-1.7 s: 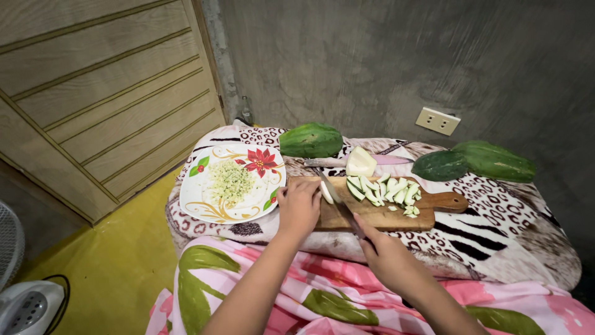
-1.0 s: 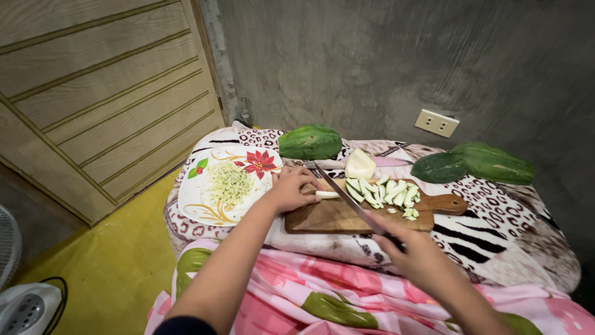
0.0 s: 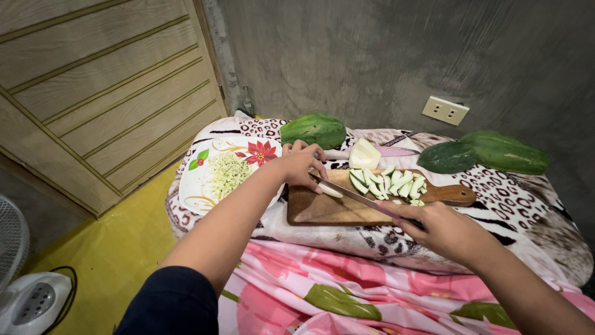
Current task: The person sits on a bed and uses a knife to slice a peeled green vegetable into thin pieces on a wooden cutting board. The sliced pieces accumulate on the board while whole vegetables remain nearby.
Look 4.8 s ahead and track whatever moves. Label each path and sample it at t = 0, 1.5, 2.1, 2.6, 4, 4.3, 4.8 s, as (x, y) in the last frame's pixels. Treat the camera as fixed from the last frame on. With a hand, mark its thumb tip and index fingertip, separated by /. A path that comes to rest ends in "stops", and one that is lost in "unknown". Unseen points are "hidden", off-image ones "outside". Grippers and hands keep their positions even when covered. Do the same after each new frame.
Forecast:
left hand: (317, 196)/(323, 182) (307, 205)/(314, 171) (309, 209)/(313, 172) (313, 208)/(314, 170) stops

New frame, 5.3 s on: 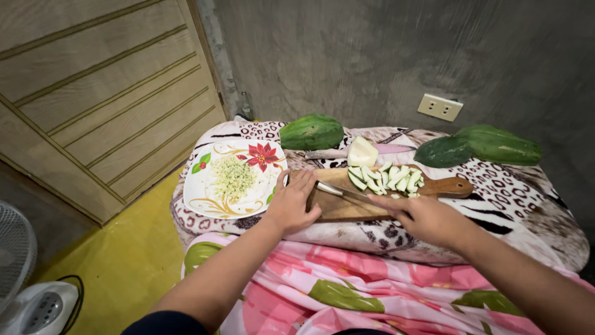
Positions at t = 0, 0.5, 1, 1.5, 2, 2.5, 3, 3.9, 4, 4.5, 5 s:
black-handled steel knife: (360, 198) (365, 200) (348, 209) (353, 200) (361, 204) (380, 188) (387, 177) (387, 177) (387, 177) (431, 153) (450, 150)
thin pale papaya slice: (329, 189) (332, 187) (327, 191) (327, 191) (327, 191) (327, 191) (327, 191) (325, 184) (325, 183) (324, 196) (356, 180)
thin pale papaya slice: hidden hidden hidden (326, 178) (333, 185) (341, 178) (347, 173) (350, 176) (350, 176) (350, 176) hidden
left hand: (317, 207)/(312, 172) (322, 204)/(317, 169) (315, 202)/(307, 170) (311, 194)/(307, 170) (327, 192)/(330, 179) (324, 184)/(319, 179) (345, 176)/(340, 166) (320, 193)/(308, 188) (321, 193)/(309, 187) (326, 189)/(312, 185) (372, 183)/(362, 174)
right hand: (397, 218)/(365, 194) (389, 221)/(376, 202) (384, 247)/(359, 213) (376, 231)/(365, 209) (384, 234)/(371, 209) (397, 220)/(391, 199) (402, 211)/(398, 189) (407, 214)/(405, 194) (405, 214)/(403, 193) (454, 183)/(469, 146) (461, 175)/(478, 149)

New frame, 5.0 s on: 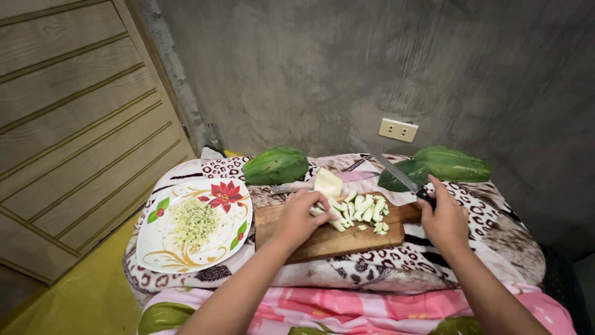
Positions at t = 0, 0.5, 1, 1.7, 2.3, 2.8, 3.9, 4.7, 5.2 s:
black-handled steel knife: (404, 180) (395, 166) (411, 167) (409, 169) (409, 170) (405, 179) (402, 191) (402, 191) (397, 182)
pink-bladed knife: (343, 178) (343, 178) (336, 179) (327, 180) (313, 183) (299, 185) (330, 179) (380, 170) (426, 178)
peeled pale papaya chunk: (327, 183) (329, 183) (336, 168) (367, 182) stops
left hand: (334, 218)/(324, 209) (320, 178)/(327, 159) (328, 167)/(322, 158) (325, 178)/(327, 170) (308, 196)/(298, 186) (289, 185)/(285, 182) (323, 195)/(329, 212) (374, 204)/(363, 187) (362, 214)/(360, 208)
right hand: (419, 200)/(432, 175) (406, 187)/(417, 170) (417, 193)/(433, 179) (415, 195)/(429, 183) (415, 195)/(428, 183) (413, 198)/(421, 187) (325, 205)/(312, 195) (365, 182)/(358, 189) (414, 207)/(432, 207)

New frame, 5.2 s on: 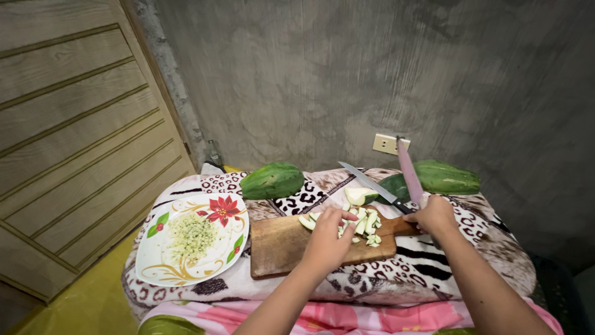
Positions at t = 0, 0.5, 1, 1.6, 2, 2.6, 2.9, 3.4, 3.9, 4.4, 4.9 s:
black-handled steel knife: (387, 195) (351, 171) (296, 189) (268, 227) (263, 232) (280, 225) (273, 230) (253, 218) (241, 189) (243, 183) (249, 206)
pink-bladed knife: (416, 191) (381, 180) (322, 201) (345, 191) (343, 194) (348, 197) (344, 201) (336, 205) (336, 225) (346, 194) (338, 200)
left hand: (353, 226)/(351, 221) (357, 209)/(365, 218) (306, 207)/(313, 212) (269, 217)/(256, 228) (272, 213)/(259, 223) (283, 215)/(271, 221) (277, 228)/(267, 231) (263, 213)/(253, 217) (246, 195)/(238, 206) (242, 202)/(237, 208) (252, 214)/(246, 217)
right hand: (405, 219)/(422, 219) (364, 201)/(371, 196) (311, 229)/(315, 222) (343, 192)/(345, 201) (343, 196)/(344, 204) (348, 200)/(348, 203) (348, 208)/(347, 210) (342, 216)/(341, 219) (346, 234)/(342, 235) (349, 216)/(345, 202) (347, 221)/(342, 202)

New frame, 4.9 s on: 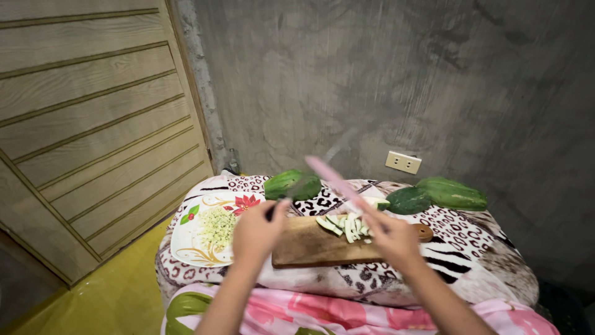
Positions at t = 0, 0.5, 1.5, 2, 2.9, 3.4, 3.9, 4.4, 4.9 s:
black-handled steel knife: (297, 188) (317, 191) (331, 193) (334, 201) (297, 191) (303, 189) (316, 210) (332, 202) (307, 217)
pink-bladed knife: (358, 201) (344, 196) (321, 196) (349, 201) (389, 191) (368, 188) (340, 206) (332, 211) (336, 204)
left hand: (287, 203)/(279, 208) (302, 204)/(292, 207) (312, 213)/(303, 218) (318, 219)/(309, 224) (281, 212)/(274, 218) (288, 212)/(279, 213) (306, 224)/(299, 228) (307, 228)/(300, 230) (300, 228)/(296, 229)
right hand: (365, 219)/(361, 203) (353, 214)/(352, 199) (339, 221)/(333, 202) (361, 218)/(357, 209) (391, 208)/(389, 198) (378, 207)/(375, 199) (352, 225)/(348, 212) (355, 232)/(349, 217) (352, 226)/(347, 211)

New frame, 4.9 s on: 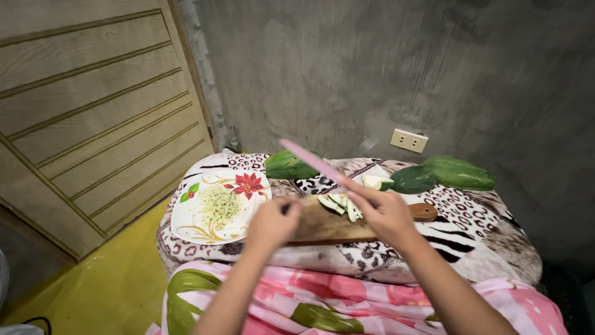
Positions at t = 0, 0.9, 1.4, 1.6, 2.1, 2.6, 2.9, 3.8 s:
black-handled steel knife: (307, 192) (324, 182) (303, 190) (307, 183) (294, 159) (334, 177) stops
pink-bladed knife: (337, 178) (366, 162) (352, 178) (352, 187) (415, 177) (412, 185) (412, 189) (332, 214)
thin pale papaya slice: (330, 204) (330, 204) (330, 204) (330, 204) (330, 204) (330, 204) (331, 202) (297, 215)
left hand: (300, 203)/(295, 204) (304, 204)/(296, 208) (300, 197)/(291, 201) (303, 187)/(296, 198) (293, 164)/(280, 165) (317, 182)/(314, 177) (326, 198)/(325, 189) (285, 208)/(279, 213)
right hand: (354, 200)/(348, 185) (365, 170)/(362, 176) (353, 187)/(353, 186) (352, 194)/(352, 196) (410, 187)/(410, 191) (406, 191)/(408, 191) (405, 192)/(407, 195) (333, 222)/(333, 221)

